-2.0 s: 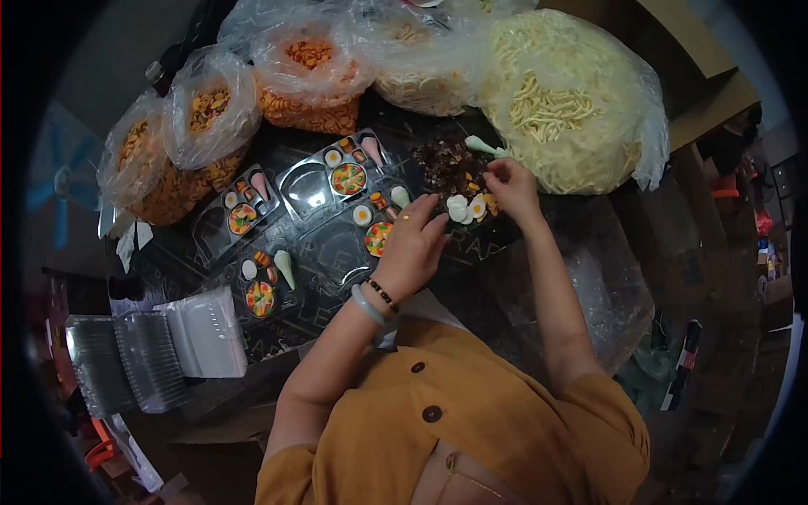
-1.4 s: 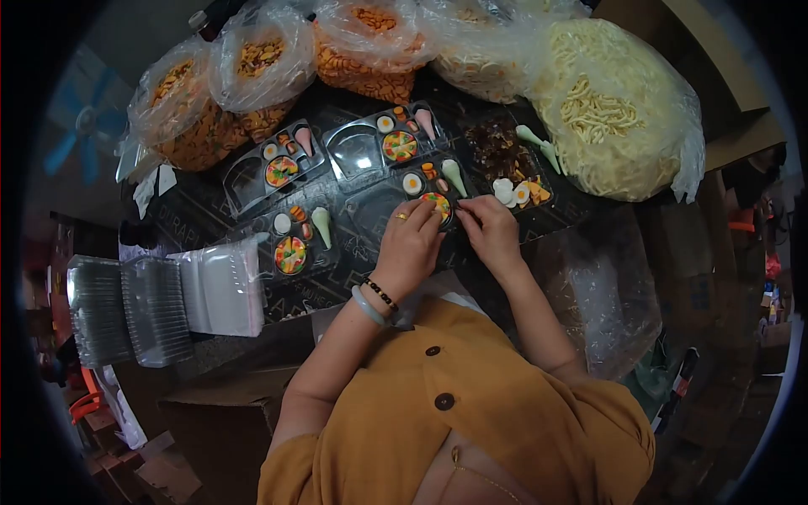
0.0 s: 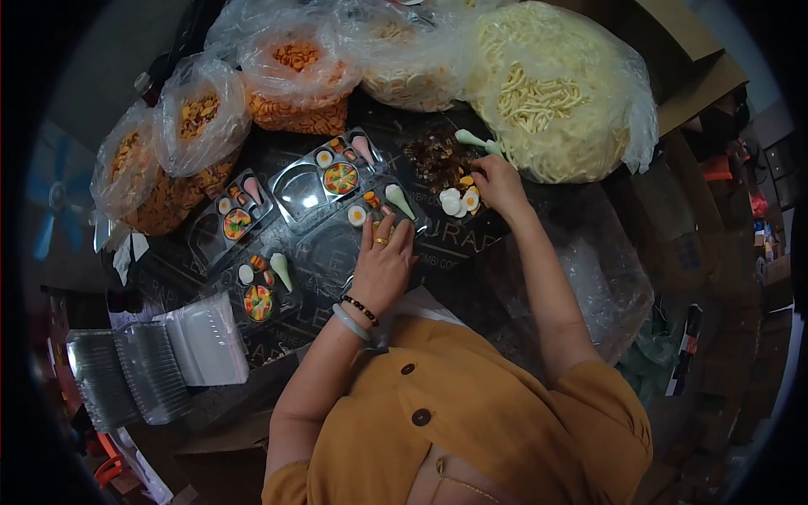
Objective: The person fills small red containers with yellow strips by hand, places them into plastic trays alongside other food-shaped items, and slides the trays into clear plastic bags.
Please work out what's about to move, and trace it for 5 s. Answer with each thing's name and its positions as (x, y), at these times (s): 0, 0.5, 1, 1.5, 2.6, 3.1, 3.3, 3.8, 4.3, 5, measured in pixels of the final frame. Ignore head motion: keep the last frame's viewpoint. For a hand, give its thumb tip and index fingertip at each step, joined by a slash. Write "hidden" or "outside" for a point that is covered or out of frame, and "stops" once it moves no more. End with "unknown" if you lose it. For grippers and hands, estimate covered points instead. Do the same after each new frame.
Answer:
small dark brown toy food piece: hidden hidden hidden hidden hidden (461, 171) (463, 165) (293, 198) (256, 205) hidden
left hand: (410, 259)/(411, 229) (426, 206)/(417, 177) (340, 179)/(342, 175) (354, 191)/(366, 175) (352, 199)/(365, 178) (300, 190)/(302, 190) (250, 207)/(251, 201) (256, 208)/(248, 207) (248, 217)/(243, 208) (258, 229)/(252, 222)
right hand: (473, 170)/(474, 161) (454, 163)/(455, 157) (370, 169)/(372, 161) (373, 174)/(373, 170) (476, 175)/(475, 166) (461, 177)/(464, 170) (461, 171)/(465, 163) (288, 204)/(292, 192) (254, 207)/(260, 199) (454, 160)/(450, 150)

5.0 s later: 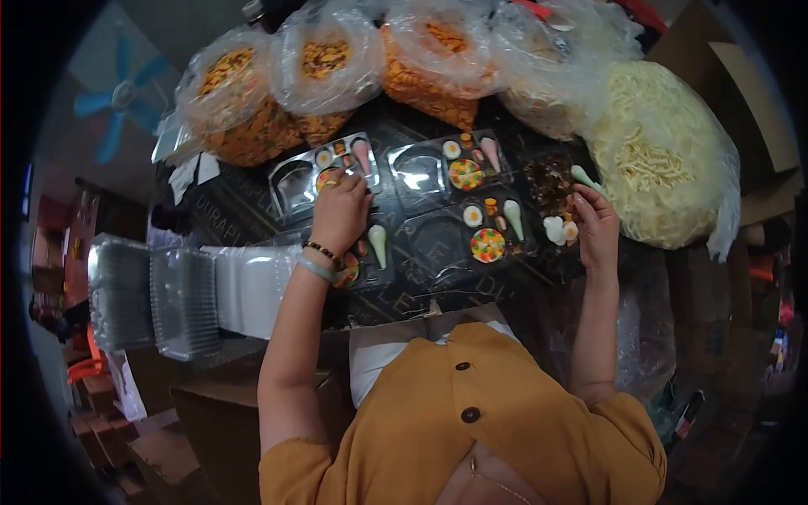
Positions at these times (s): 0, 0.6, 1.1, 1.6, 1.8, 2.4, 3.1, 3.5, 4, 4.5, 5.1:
small dark brown toy food piece: hidden hidden (592, 195) (400, 262) (393, 252) (388, 253) (389, 264) hidden hidden hidden hidden
left hand: (368, 196)/(364, 187) (377, 196)/(367, 179) (374, 276)/(363, 236) (365, 296)/(354, 271) (371, 298)/(360, 272) (384, 295)/(377, 268) (377, 278)/(378, 272) (382, 286)/(382, 271) (400, 290)/(388, 259) unknown
right hand: (578, 196)/(575, 185) (587, 202)/(587, 194) (593, 201)/(594, 199) (398, 273)/(398, 264) (389, 271)/(390, 262) (394, 267)/(391, 258) (395, 270)/(397, 265) (397, 276)/(391, 267) (579, 213)/(579, 207) (583, 198)/(583, 192) (653, 272)/(654, 270)

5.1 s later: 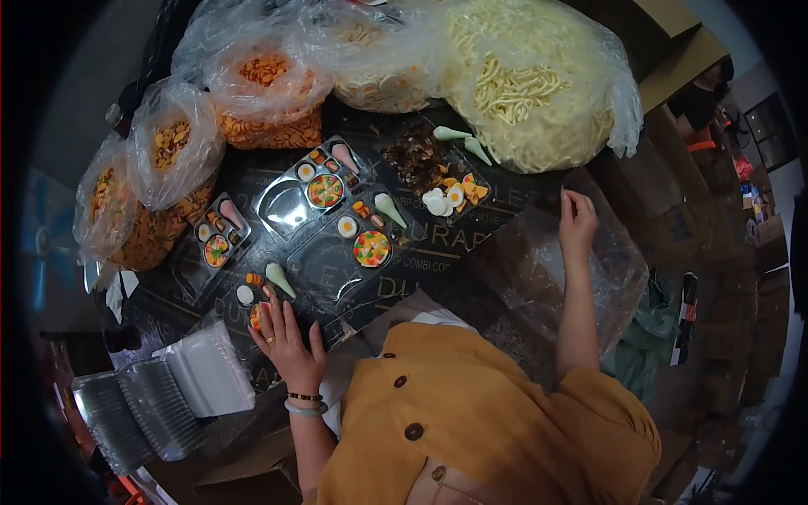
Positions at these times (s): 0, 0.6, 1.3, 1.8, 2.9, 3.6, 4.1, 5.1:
pale green toy spoon: (476, 149) (475, 146) (452, 154) (459, 161) stops
right hand: (566, 198)/(567, 195) (479, 157)/(478, 136) (454, 150)/(453, 139) (443, 125)/(444, 113) (454, 136)/(456, 128) (234, 275)/(231, 260) (381, 2)/(385, 3) (404, 6)/(410, 4)

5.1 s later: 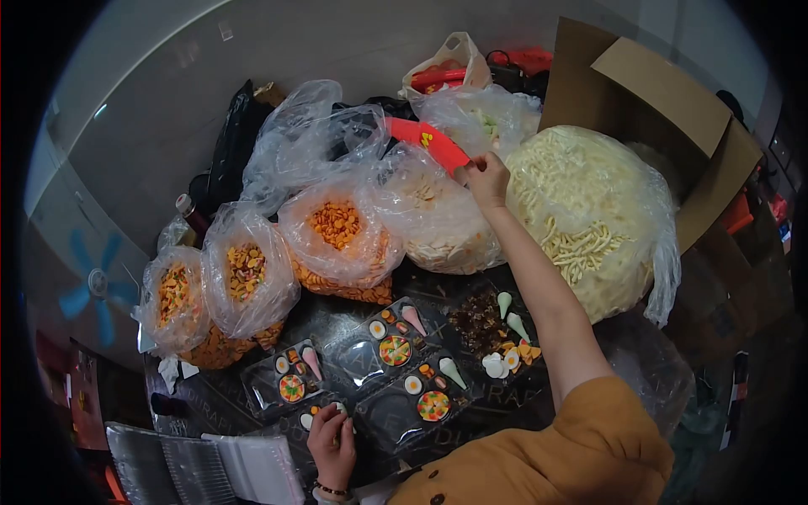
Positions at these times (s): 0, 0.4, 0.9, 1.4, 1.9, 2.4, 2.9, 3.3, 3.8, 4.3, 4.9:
red fry container with yellow logo: (439, 149) (442, 149) (492, 201) (504, 323) (542, 278) (537, 302) (543, 295) (542, 285) (544, 288) (531, 293) (522, 301)
bunch of yellow strips: hidden hidden hidden hidden hidden (565, 251) (576, 245) (554, 265) (547, 273) (547, 276) (535, 280)
left hand: (348, 424)/(344, 417) (363, 425)/(360, 418) (443, 341)/(445, 328) (488, 313)/(492, 304) (529, 273)/(537, 269) (530, 293)/(526, 295) (534, 289)/(532, 284) (532, 281)/(528, 268) (535, 283)/(535, 272) (518, 281)/(522, 272) (513, 283)/(520, 277)
right hand: (466, 163)/(471, 159) (474, 160)/(470, 152) (518, 188)/(517, 180) (561, 237)/(566, 230) (576, 253)/(576, 240) (562, 264)/(566, 257) (567, 249)/(568, 245) (552, 272)/(548, 262) (553, 278)/(552, 267) (559, 296)/(554, 253) (550, 296)/(543, 260)

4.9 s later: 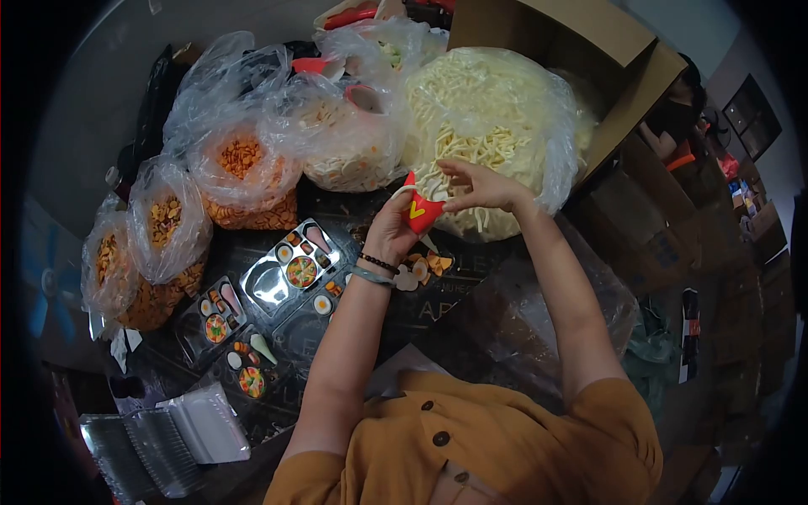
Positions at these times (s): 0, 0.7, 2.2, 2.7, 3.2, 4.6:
red fry container with yellow logo: (422, 208) (405, 223) (337, 273) (336, 278) (334, 276) (358, 300)
bunch of yellow strips: (432, 186) (420, 201) (318, 248) (317, 257) (314, 256) (360, 281)
left hand: (409, 189)/(419, 186) (393, 202)/(394, 201) (324, 264)/(321, 251) (327, 264)/(320, 257) (313, 263)/(317, 253) (356, 295)/(365, 278)
right hand: (448, 199)/(439, 165) (420, 213)/(422, 177) (338, 256)/(337, 252) (339, 265)/(329, 257) (332, 265)/(324, 262) (419, 231)/(417, 221)

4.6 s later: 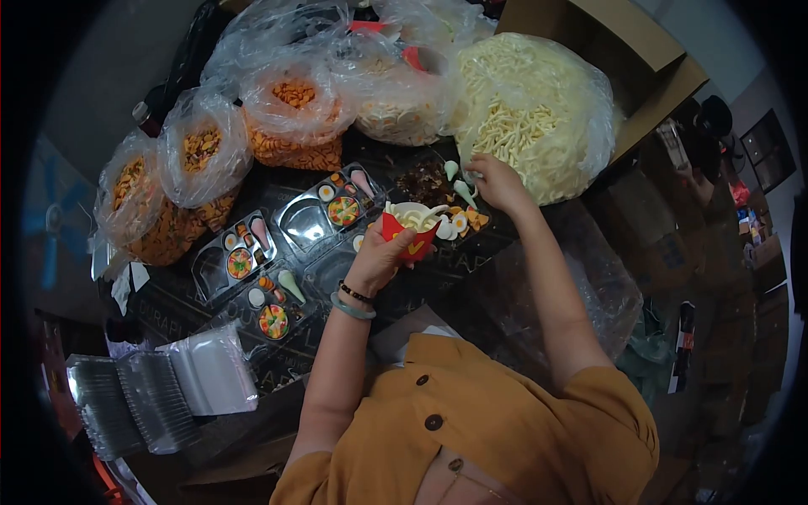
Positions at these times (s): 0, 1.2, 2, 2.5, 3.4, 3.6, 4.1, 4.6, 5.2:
red fry container with yellow logo: (409, 235) (318, 292) (259, 328) (269, 306) (277, 283) (269, 290) (259, 306) (246, 314) (202, 291)
bunch of yellow strips: (414, 216) (312, 271) (231, 308) (248, 292) (253, 267) (246, 276) (248, 290) (239, 295) (188, 274)
left hand: (411, 227)/(416, 216) (322, 285)/(323, 274) (222, 325)/(237, 289) (234, 299)/(243, 272) (243, 272)/(257, 269) (246, 284)/(256, 263) (274, 303)/(259, 281) (235, 300)/(245, 287) (176, 280)/(195, 268)
right hand: (466, 184)/(464, 175) (335, 280)/(330, 278) (252, 315)/(253, 308) (259, 296)/(263, 293) (265, 268)/(267, 271) (260, 276)/(259, 269) (246, 289)/(253, 286) (252, 304)/(248, 300) (197, 282)/(199, 279)

